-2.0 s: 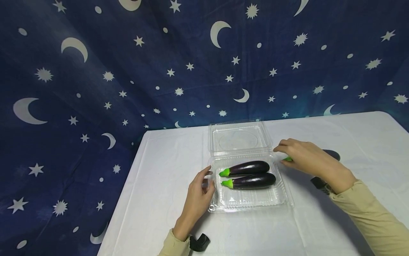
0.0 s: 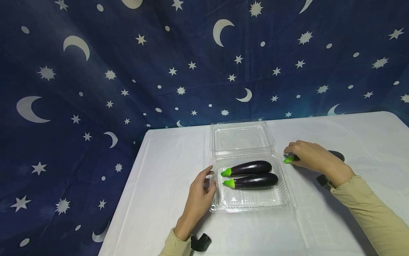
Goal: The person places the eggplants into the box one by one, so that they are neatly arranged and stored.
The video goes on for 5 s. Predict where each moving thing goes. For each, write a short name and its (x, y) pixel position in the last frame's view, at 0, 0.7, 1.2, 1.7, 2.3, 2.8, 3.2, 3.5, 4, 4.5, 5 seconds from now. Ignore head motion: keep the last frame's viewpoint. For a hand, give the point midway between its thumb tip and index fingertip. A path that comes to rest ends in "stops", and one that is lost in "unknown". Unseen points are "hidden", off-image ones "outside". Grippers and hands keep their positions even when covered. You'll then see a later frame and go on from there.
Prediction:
dark purple eggplant with green stem: (318, 157) (318, 157) (316, 157) (316, 156) (316, 156) (307, 158) (301, 159) (295, 161) (286, 165) (276, 170) (267, 177)
right hand: (292, 161) (292, 163) (291, 161) (291, 159) (291, 159) (283, 160) (278, 162) (272, 163) (264, 167) (253, 172) (244, 178)

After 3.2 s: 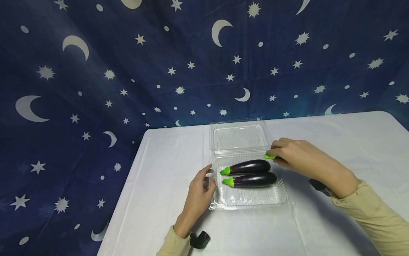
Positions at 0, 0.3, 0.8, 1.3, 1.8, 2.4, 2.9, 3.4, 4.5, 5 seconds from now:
dark purple eggplant with green stem: (298, 158) (292, 160) (283, 163) (274, 169) (265, 175) (260, 178) (257, 181) (256, 184) (255, 191) (254, 195)
right hand: (276, 160) (270, 162) (262, 165) (251, 171) (242, 177) (237, 181) (233, 183) (233, 186) (233, 195) (234, 200)

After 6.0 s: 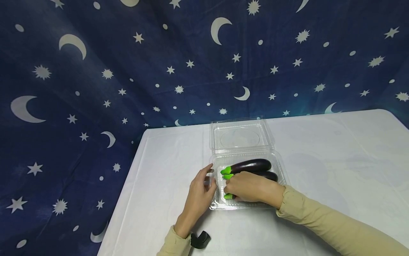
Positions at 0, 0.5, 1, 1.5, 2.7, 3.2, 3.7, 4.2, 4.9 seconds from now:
left hand: (215, 172) (215, 172) (212, 170) (210, 164) (210, 149) (212, 146) stops
right hand: (236, 198) (235, 197) (231, 192) (235, 178) (258, 143) (265, 138) (266, 138) stops

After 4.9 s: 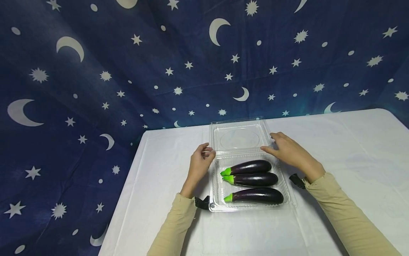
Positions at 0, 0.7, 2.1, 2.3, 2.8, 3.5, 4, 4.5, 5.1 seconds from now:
right hand: (269, 140) (270, 140) (276, 135) (276, 134) (276, 135) (279, 137) (279, 141) (280, 146) (280, 148)

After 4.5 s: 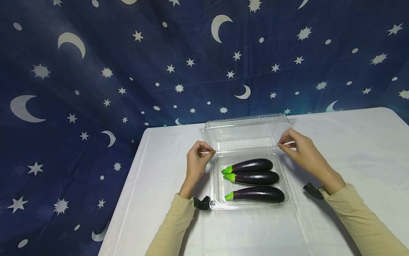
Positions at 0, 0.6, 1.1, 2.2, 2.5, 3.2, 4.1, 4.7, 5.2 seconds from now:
clear plastic clamshell box: (249, 164) (250, 170) (250, 174) (251, 177) stops
left hand: (213, 150) (213, 153) (213, 154) (211, 159) (210, 161) (213, 166) (213, 169) (213, 168) (211, 175)
right hand: (282, 144) (282, 146) (284, 149) (286, 156) (287, 158) (289, 165) (292, 171) stops

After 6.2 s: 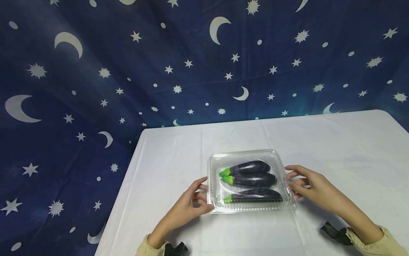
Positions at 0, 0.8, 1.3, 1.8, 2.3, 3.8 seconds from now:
right hand: (289, 178) (291, 185) stops

